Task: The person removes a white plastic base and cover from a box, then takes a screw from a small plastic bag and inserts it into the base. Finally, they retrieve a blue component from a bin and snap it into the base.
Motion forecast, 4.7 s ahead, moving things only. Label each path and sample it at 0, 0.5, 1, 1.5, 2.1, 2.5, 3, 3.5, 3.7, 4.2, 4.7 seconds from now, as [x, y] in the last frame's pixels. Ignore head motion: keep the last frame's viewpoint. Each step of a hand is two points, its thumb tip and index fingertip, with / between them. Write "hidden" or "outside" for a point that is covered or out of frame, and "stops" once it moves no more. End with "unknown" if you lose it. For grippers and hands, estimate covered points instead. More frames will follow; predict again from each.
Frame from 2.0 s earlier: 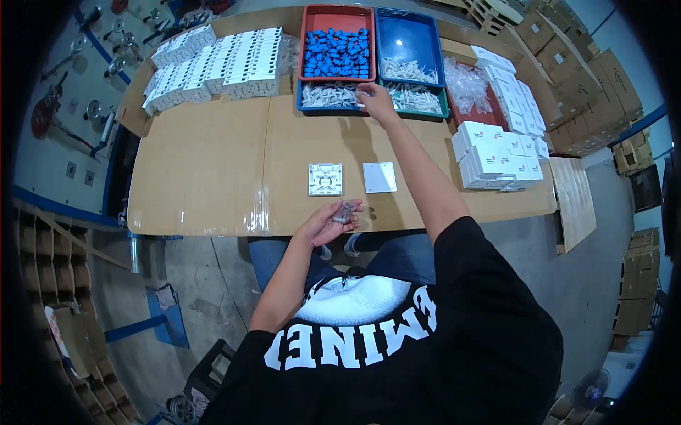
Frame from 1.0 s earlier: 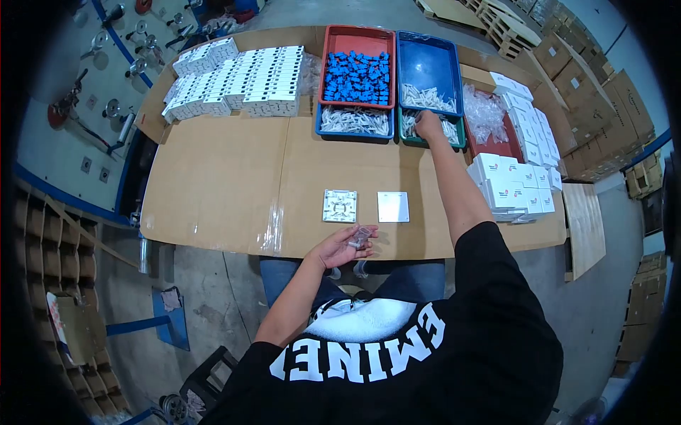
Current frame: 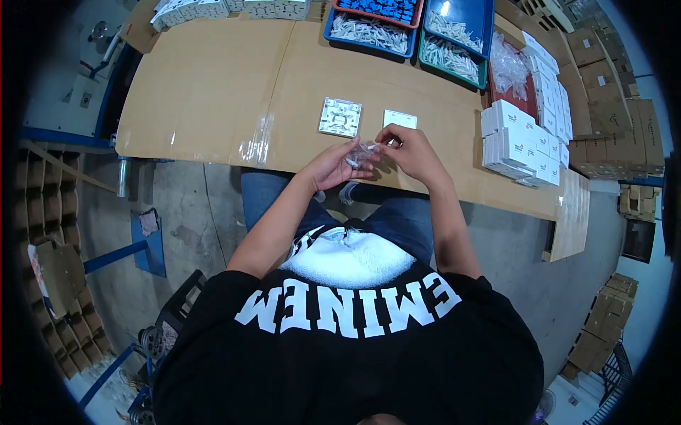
small clear plastic bag of screws and wall plugs: [359, 156] [356, 157] [352, 158] [353, 159] [381, 154] [376, 159] [372, 160] [367, 164] [373, 160] [368, 163] [365, 167]
left hand: [355, 135]/[375, 150] [354, 139]/[370, 152] [351, 137]/[366, 151] [351, 137]/[370, 146] [362, 159]/[371, 156] [366, 166]/[368, 162] [364, 164]/[365, 162] [362, 167]/[362, 164] [368, 168]/[369, 167] [362, 165]/[364, 160] [367, 170]/[366, 166]
right hand: [381, 147]/[377, 139] [370, 149]/[369, 145] [361, 150]/[363, 145] [361, 163]/[361, 152] [386, 155]/[387, 149] [382, 168]/[380, 159] [377, 166]/[377, 161] [373, 174]/[374, 164] [380, 165]/[379, 157] [380, 171]/[379, 166] [380, 172]/[378, 165]

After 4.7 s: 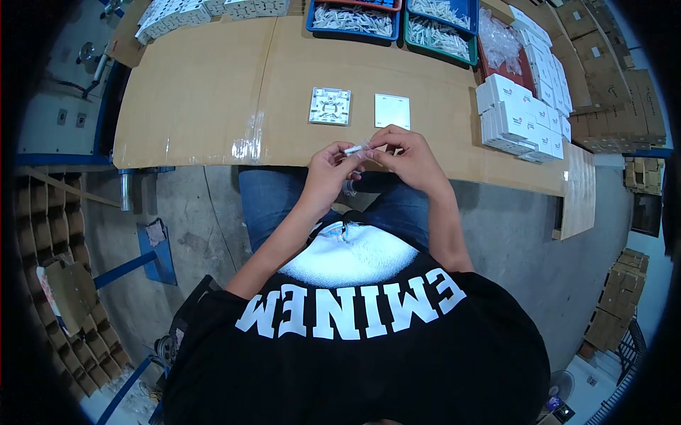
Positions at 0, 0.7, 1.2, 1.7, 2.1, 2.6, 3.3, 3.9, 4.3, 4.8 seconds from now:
small clear plastic bag of screws and wall plugs: [358, 152] [352, 150] [349, 148] [360, 140] [355, 144] [355, 137] [348, 140] [344, 142] [348, 140] [356, 140]
left hand: [359, 155]/[359, 151] [357, 154]/[358, 150] [353, 151]/[352, 143] [344, 141]/[352, 138] [339, 139]/[346, 139] [349, 144]/[350, 129] [346, 147]/[348, 129] [349, 147]/[349, 137] [350, 144]/[348, 138] [354, 149]/[350, 134]
right hand: [373, 156]/[370, 149] [369, 155]/[365, 151] [365, 152]/[363, 146] [375, 138]/[372, 132] [371, 142]/[367, 138] [363, 148]/[364, 142] [358, 149]/[357, 143] [361, 146]/[358, 142] [367, 138]/[365, 137] [375, 140]/[371, 140]

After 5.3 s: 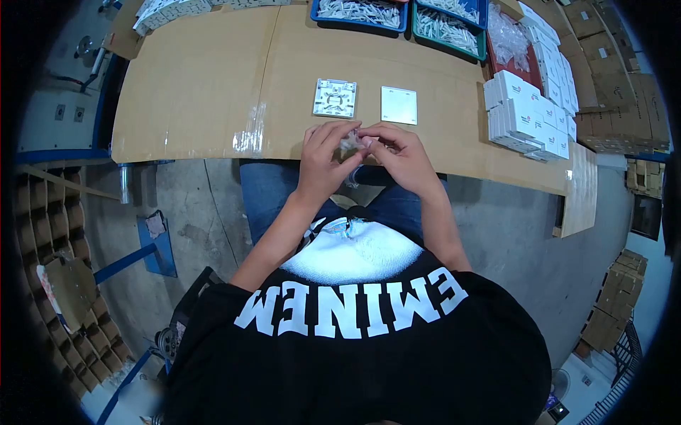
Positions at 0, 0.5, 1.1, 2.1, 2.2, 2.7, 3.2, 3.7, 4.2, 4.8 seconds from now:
small clear plastic bag of screws and wall plugs: [352, 143] [348, 128] [365, 132] [360, 130] [359, 128] [357, 134] [357, 139] [363, 152] [364, 142] [362, 146]
small white wall plug: hidden hidden [467, 11] [385, 112] [375, 116] hidden hidden hidden hidden hidden
left hand: [361, 152]/[358, 127] [361, 131]/[356, 108] [367, 136]/[369, 112] [368, 134]/[361, 114] [368, 135]/[361, 115] [366, 138]/[363, 117] [369, 146]/[366, 117] [363, 140]/[360, 133] [357, 136]/[358, 128] [356, 138]/[355, 130]
right hand: [367, 143]/[359, 138] [397, 105]/[390, 101] [462, 10]/[467, 10] [387, 111]/[390, 106] [381, 114]/[384, 110] [367, 127]/[367, 124] [371, 138]/[374, 134] [376, 153]/[379, 148] [378, 136]/[379, 127] [374, 136]/[373, 132]

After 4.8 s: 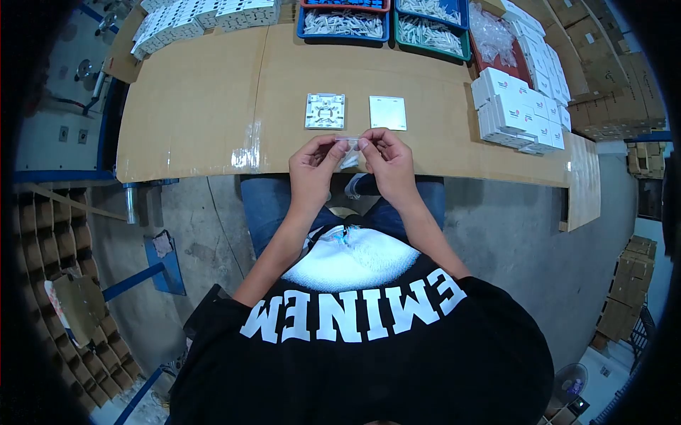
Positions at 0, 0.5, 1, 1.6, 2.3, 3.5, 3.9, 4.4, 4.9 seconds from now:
small clear plastic bag of screws and wall plugs: [350, 153] [349, 153] [350, 155] [347, 154] [344, 145] [349, 139] [347, 142] stops
left hand: [343, 146]/[343, 139] [343, 146]/[343, 142] [345, 146]/[345, 144] [344, 145]/[343, 140] [318, 134]/[334, 136] [332, 145]/[334, 135] [331, 145]/[334, 135] [341, 152]/[339, 137] [340, 156]/[339, 140]

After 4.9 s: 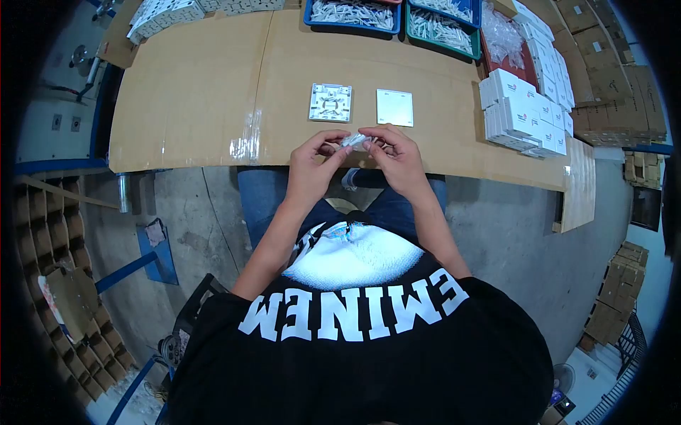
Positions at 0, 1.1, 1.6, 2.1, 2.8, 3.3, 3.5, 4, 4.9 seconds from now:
small clear plastic bag of screws and wall plugs: [354, 141] [331, 105] stops
left hand: [347, 152]/[346, 135] [321, 103]/[321, 97] [327, 106]/[323, 99] [334, 122]/[325, 101] [332, 119]/[325, 104] [332, 119]/[327, 103] [331, 118]/[332, 103] [333, 115]/[332, 94] [340, 111]/[315, 74]
right hand: [368, 147]/[361, 134] [340, 102]/[341, 98] [343, 102]/[344, 96] [348, 98]/[347, 97] [354, 103]/[351, 105] [352, 103]/[350, 103] [352, 103]/[351, 102] [352, 103]/[349, 102] outside

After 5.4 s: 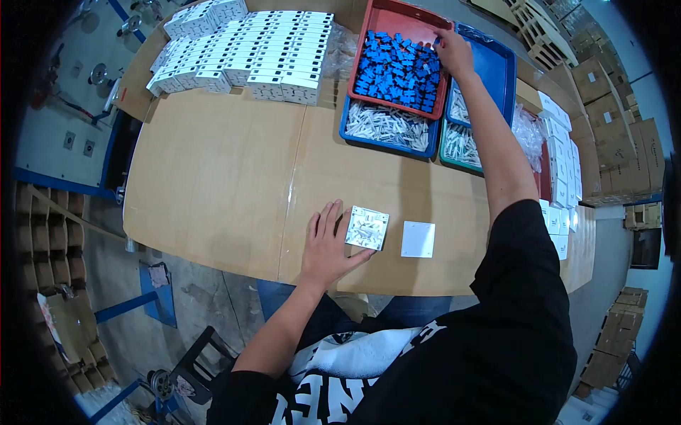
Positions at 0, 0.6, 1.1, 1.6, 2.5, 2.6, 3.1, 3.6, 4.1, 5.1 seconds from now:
small blue plastic component: hidden [480, 105] [481, 180] [362, 218] [355, 213] stops
left hand: [371, 251]/[348, 211] [371, 254]/[349, 216] [373, 256]/[350, 216] [370, 254]/[346, 216] [365, 254]/[345, 216] [364, 253]/[345, 216] [368, 253]/[346, 215] [370, 255]/[343, 213] [365, 258]/[361, 231] [359, 255]/[360, 241]
right hand: [437, 45]/[436, 31] [491, 114]/[496, 80] [508, 196]/[483, 173] [363, 228]/[366, 217] [357, 225]/[357, 216] [357, 226]/[357, 216] [394, 228]/[403, 216] [420, 253]/[440, 247] [379, 234]/[378, 227] [374, 238]/[375, 232]

